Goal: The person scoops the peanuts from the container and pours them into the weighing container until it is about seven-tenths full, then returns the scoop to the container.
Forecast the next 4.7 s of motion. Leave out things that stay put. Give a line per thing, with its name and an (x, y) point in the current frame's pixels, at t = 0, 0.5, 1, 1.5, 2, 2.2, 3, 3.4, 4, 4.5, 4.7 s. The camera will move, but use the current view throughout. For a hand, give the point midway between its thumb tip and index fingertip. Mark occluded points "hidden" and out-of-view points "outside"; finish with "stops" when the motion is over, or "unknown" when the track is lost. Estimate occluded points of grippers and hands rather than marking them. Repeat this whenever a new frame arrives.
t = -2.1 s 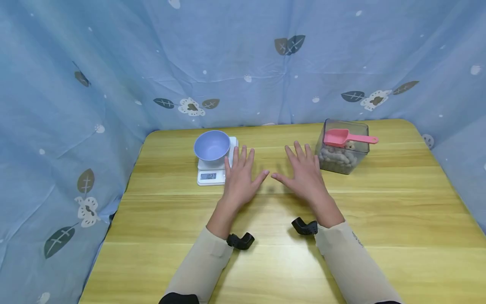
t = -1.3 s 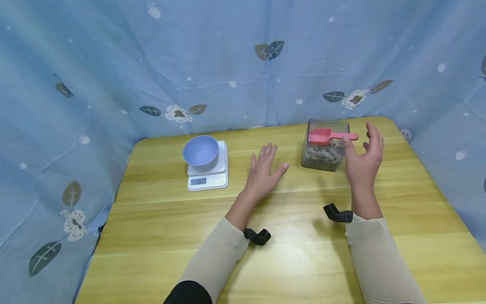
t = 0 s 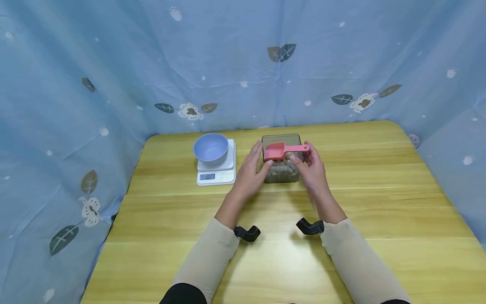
pink plastic scoop: (283, 150) (278, 151) (277, 151) (283, 145) (282, 151) (283, 152) (285, 150) (290, 149) (290, 138) (254, 133) (242, 136)
left hand: (265, 151) (262, 150) (263, 151) (263, 150) (263, 151) (263, 152) (263, 151) (263, 150) (228, 143) (196, 149) (196, 150)
right hand: (297, 148) (284, 146) (282, 152) (289, 147) (289, 151) (287, 155) (289, 150) (294, 148) (294, 138) (257, 133) (244, 135)

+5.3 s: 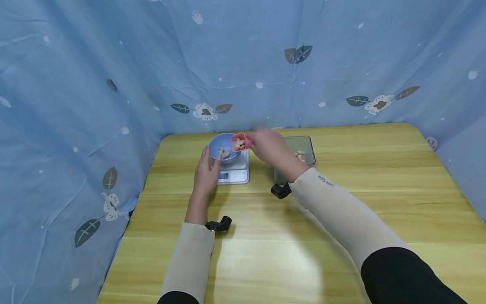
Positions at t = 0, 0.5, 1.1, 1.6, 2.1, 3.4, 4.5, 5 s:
pink plastic scoop: (244, 141) (246, 139) (286, 132) (307, 141) (306, 147) (300, 154) (297, 150) (302, 149)
left hand: (211, 151) (211, 151) (217, 145) (264, 147) (277, 152) stops
right hand: (244, 143) (246, 140) (288, 134) (310, 142) (308, 147) (303, 157) (297, 151) (305, 148)

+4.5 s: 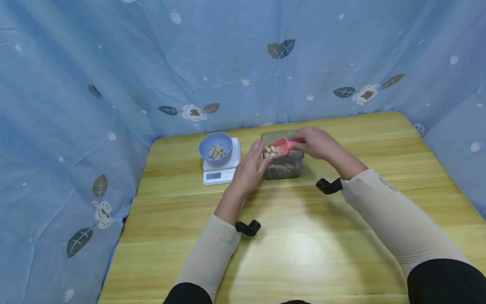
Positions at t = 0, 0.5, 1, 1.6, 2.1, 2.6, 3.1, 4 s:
pink plastic scoop: (286, 146) (291, 144) (286, 146) (293, 143) (292, 139) (262, 137) (237, 139) (230, 143)
left hand: (266, 149) (266, 148) (266, 148) (265, 149) (261, 146) (218, 147) (200, 151) unknown
right hand: (286, 146) (294, 143) (289, 145) (298, 143) (296, 138) (265, 136) (239, 139) (232, 142)

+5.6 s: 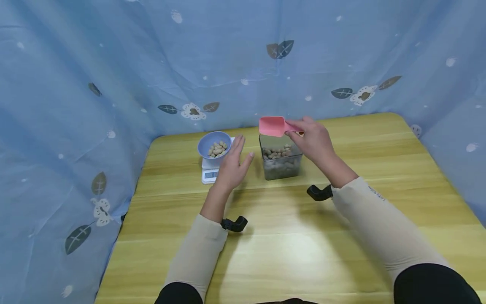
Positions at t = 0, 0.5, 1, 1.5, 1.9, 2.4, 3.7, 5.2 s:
pink plastic scoop: (279, 127) (293, 139) (277, 146) (277, 148) (282, 148) (281, 148) (291, 139) (232, 140)
left hand: (246, 143) (265, 147) (265, 145) (266, 147) (264, 147) (264, 147) (260, 143) (199, 149)
right hand: (283, 128) (295, 137) (279, 143) (280, 147) (284, 149) (281, 152) (295, 138) (233, 139)

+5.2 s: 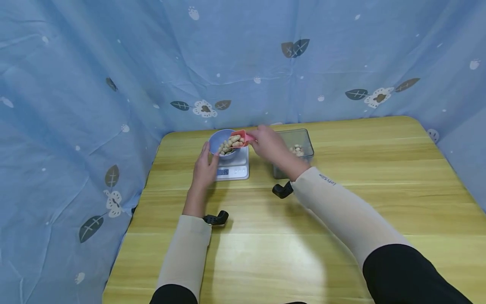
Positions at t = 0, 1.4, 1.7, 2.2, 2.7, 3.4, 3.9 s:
pink plastic scoop: (243, 139) (279, 127) (298, 126) (307, 135) (301, 139) (297, 148) (297, 150)
left hand: (210, 146) (210, 143) (223, 138) (271, 143) (277, 146) stops
right hand: (244, 137) (281, 128) (302, 126) (311, 135) (303, 139) (302, 150) (301, 154)

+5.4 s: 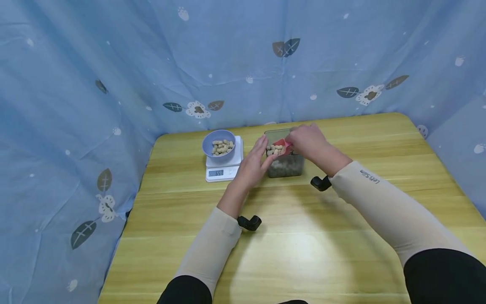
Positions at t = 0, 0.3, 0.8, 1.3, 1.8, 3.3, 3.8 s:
pink plastic scoop: (283, 146) (283, 146) (291, 141) (298, 138) (294, 131) (225, 142) (231, 137)
left hand: (270, 145) (270, 145) (269, 146) (270, 145) (253, 141) (202, 148) (202, 147)
right hand: (287, 149) (286, 149) (295, 142) (302, 139) (298, 131) (227, 142) (233, 138)

